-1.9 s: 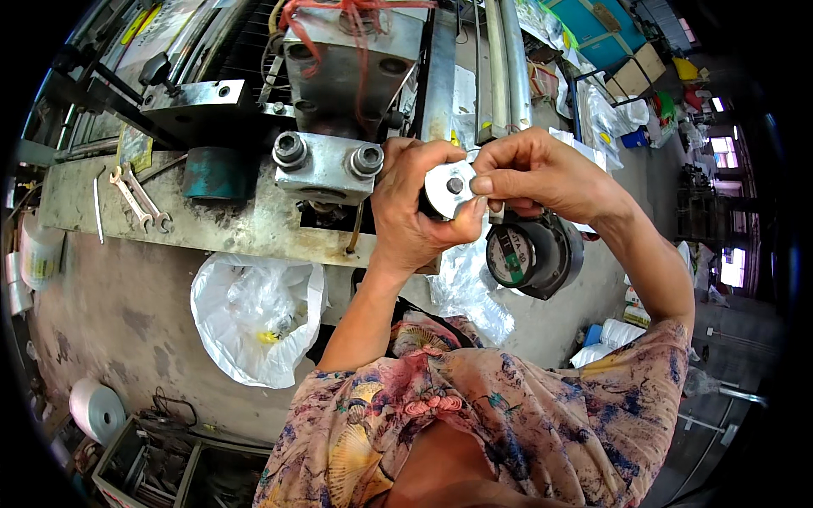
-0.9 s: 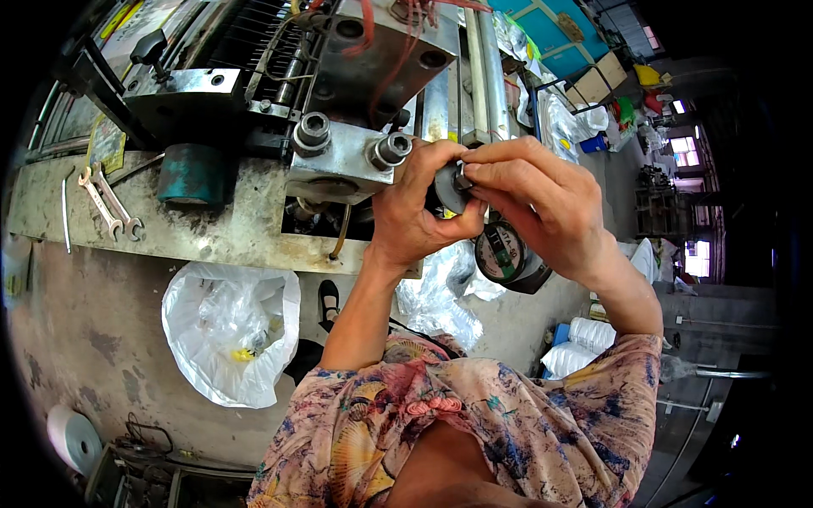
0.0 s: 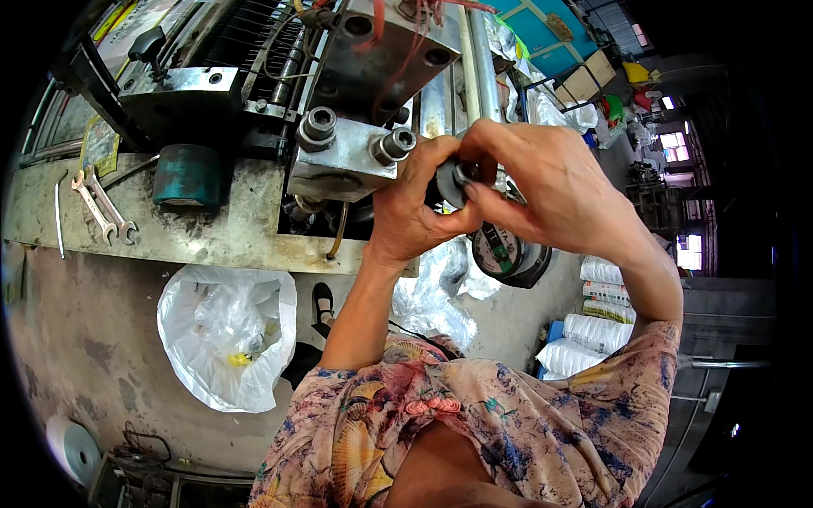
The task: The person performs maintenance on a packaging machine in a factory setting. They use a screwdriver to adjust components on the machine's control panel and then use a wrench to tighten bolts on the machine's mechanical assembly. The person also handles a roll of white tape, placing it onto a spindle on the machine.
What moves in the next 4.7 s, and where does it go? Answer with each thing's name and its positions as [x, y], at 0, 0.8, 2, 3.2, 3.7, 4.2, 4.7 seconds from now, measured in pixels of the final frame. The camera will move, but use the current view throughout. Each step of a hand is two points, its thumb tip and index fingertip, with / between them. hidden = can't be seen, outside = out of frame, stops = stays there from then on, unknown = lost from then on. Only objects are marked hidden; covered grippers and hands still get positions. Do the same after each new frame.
right hand: [464, 187]/[493, 167] [477, 184]/[480, 155] [463, 173]/[482, 150] [461, 173]/[482, 155] stops

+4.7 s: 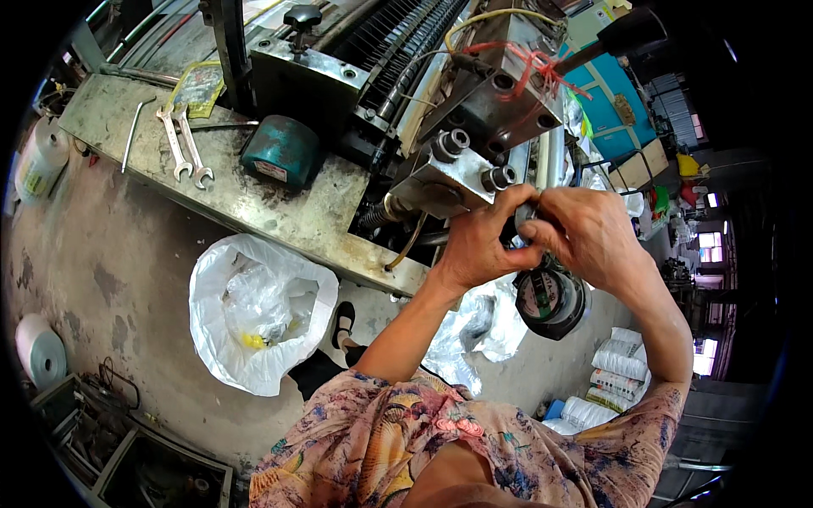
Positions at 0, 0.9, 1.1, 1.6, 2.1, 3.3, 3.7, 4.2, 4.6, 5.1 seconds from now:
large silver open-end wrench: [192, 147] [192, 147] [192, 147] [203, 129] [552, 331] [555, 304] [508, 298] [576, 247] [563, 216] [471, 245]
hex bolt with large round metal washer: [527, 218] [525, 223] [537, 232] [537, 232] [537, 232] [519, 222] [545, 238] [545, 238] [525, 233] [534, 234]
left hand: [533, 241]/[531, 194] [512, 302]/[509, 233] [301, 268]/[296, 244] [135, 170]/[125, 152] [171, 159]/[169, 141] [183, 236]/[187, 228] [199, 234]/[206, 226] [216, 294]/[221, 289] [206, 313]/[210, 308] [220, 266]/[227, 261]
right hand: [533, 223]/[548, 214] [512, 242]/[538, 243] [277, 227]/[274, 213] [215, 141]/[227, 136] [567, 356]/[556, 321] [550, 322]/[533, 337] [485, 319]/[444, 335] [595, 250]/[581, 257] [573, 212]/[574, 216] [430, 237]/[383, 249]

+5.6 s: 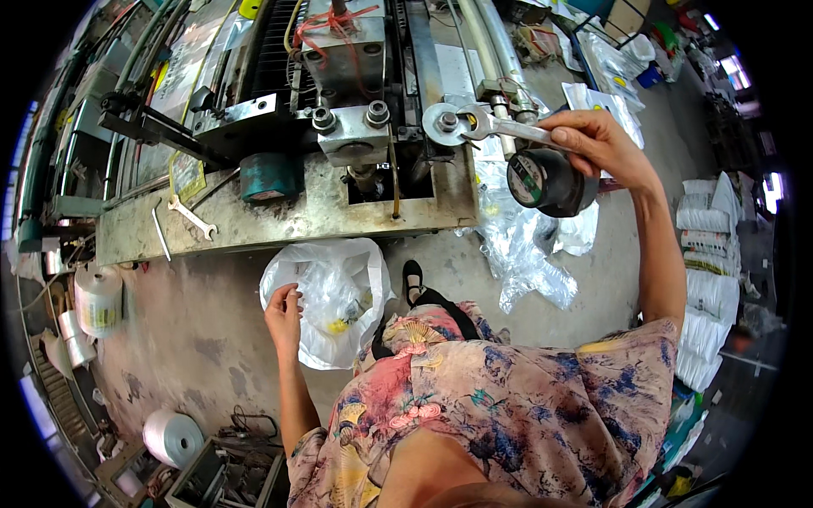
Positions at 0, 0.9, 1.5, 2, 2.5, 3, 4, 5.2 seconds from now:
large silver open-end wrench: [523, 132] [440, 187] [519, 132] [487, 98] [469, 187] [496, 129] [406, 181] [496, 112]
left hand: [292, 293]/[296, 288] [290, 292]/[294, 287] [293, 295]/[297, 289] [301, 311]/[304, 306] [300, 304]/[305, 299] [295, 303]/[299, 298] [299, 293]/[304, 288] [308, 318]/[312, 313]
right hand: [554, 130]/[536, 128] [426, 210]/[413, 222] [550, 138]/[538, 149] [511, 86]/[519, 99] [473, 199]/[468, 226] [516, 149]/[504, 169] [403, 176]/[371, 197] [507, 110]/[522, 124]

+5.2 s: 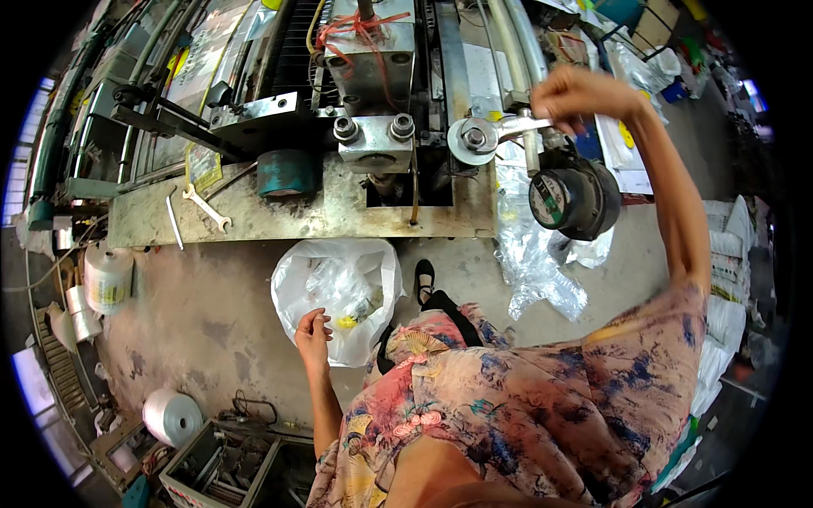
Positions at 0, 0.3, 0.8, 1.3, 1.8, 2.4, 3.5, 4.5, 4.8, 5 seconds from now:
large silver open-end wrench: [522, 126] [424, 202] [550, 144] [507, 105] [440, 208] [563, 147] [557, 150] [615, 120] [544, 28] outside
smaller silver open-end wrench: [207, 208] [207, 208] [207, 208] [207, 208] [207, 208] [207, 208] [207, 208] [207, 236] [184, 248] [206, 107]
left hand: [318, 315]/[323, 310] [312, 296]/[318, 292] [319, 303]/[324, 299] [327, 317]/[332, 312] [322, 299]/[327, 295] [325, 302]/[330, 298] [272, 284]/[268, 276] [203, 240]/[206, 234] [181, 241]/[180, 223] [216, 142]/[203, 95]
right hand: [534, 125]/[547, 140] [399, 211]/[376, 232] [575, 167]/[555, 145] [529, 94]/[524, 93] [427, 211]/[404, 233] [583, 150]/[566, 148] [579, 152]/[592, 188] [635, 139]/[619, 183] [574, 47]/[557, 70] [528, 15]/[505, 13]

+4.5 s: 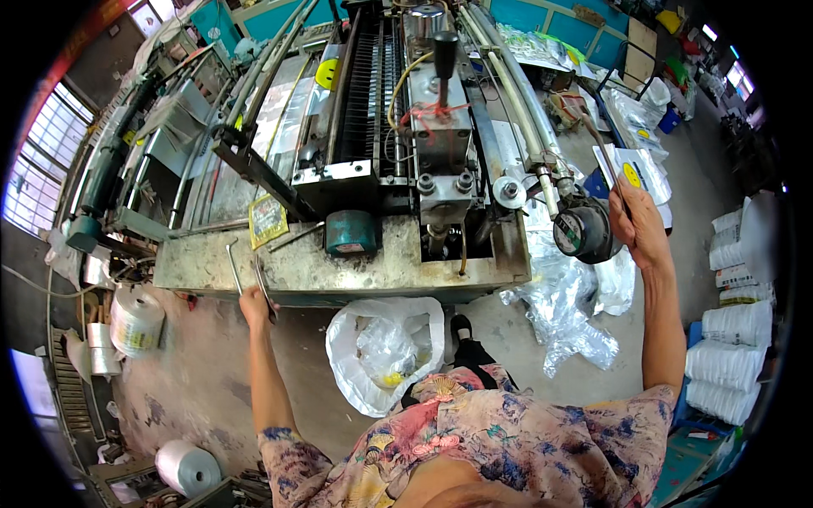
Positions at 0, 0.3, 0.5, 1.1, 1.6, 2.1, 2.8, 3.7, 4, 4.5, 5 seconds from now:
large silver open-end wrench: [606, 163] [549, 104] [517, 85] [493, 90] [484, 86] [491, 114] hidden hidden [455, 66] [494, 128] [538, 131]
smaller silver open-end wrench: [263, 287] [263, 279] [327, 156] [390, 119] [392, 112] [392, 115] [388, 104] [336, 154] [343, 154] [342, 136] [372, 110]
left hand: [257, 292]/[259, 287] [255, 277]/[253, 262] [323, 186]/[313, 148] [377, 138]/[382, 113] [387, 128]/[389, 117] [387, 123]/[389, 109] [395, 114]/[365, 116] [330, 167]/[305, 173] [340, 171]/[312, 175] [336, 155]/[309, 164] [368, 112]/[343, 119]
right hand: [622, 173]/[617, 209] [570, 115]/[562, 135] [538, 98]/[522, 97] [516, 97]/[494, 91] [510, 96]/[487, 89] [513, 124]/[488, 105] [516, 106]/[521, 100] [481, 53]/[504, 64] [452, 42]/[468, 48] [496, 129]/[501, 152] [544, 137]/[547, 156]

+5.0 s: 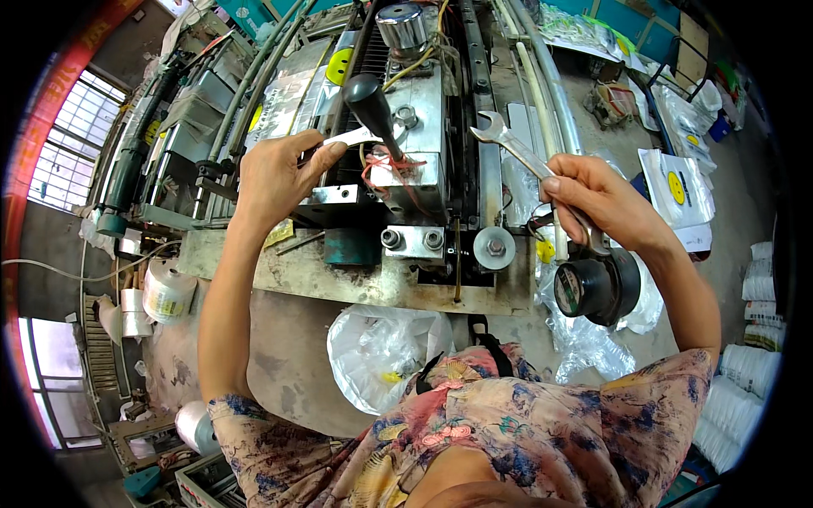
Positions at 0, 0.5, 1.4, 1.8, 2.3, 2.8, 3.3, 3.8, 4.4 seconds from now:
large silver open-end wrench: [541, 171] [546, 152] [376, 109] [369, 112] [366, 139] [483, 68] [501, 110] [486, 103] [482, 120]
smaller silver open-end wrench: [346, 140] [348, 145] [283, 256] [294, 221] [307, 211] [342, 159] [346, 152] [351, 147] [355, 149]
left hand: [337, 146]/[319, 148] [356, 149]/[328, 158] [278, 267]/[256, 263] [294, 235]/[270, 235] [305, 219]/[283, 220] [345, 169]/[319, 178] [354, 159]/[331, 167] [360, 154]/[342, 150] [367, 159]/[343, 167]
right hand: [546, 181]/[550, 204] [557, 166]/[557, 185] [394, 122]/[425, 93] [405, 116]/[418, 96] [413, 124]/[404, 113] [496, 65]/[507, 92] [504, 101]/[515, 131] [482, 94]/[502, 118] [482, 117]/[495, 144]

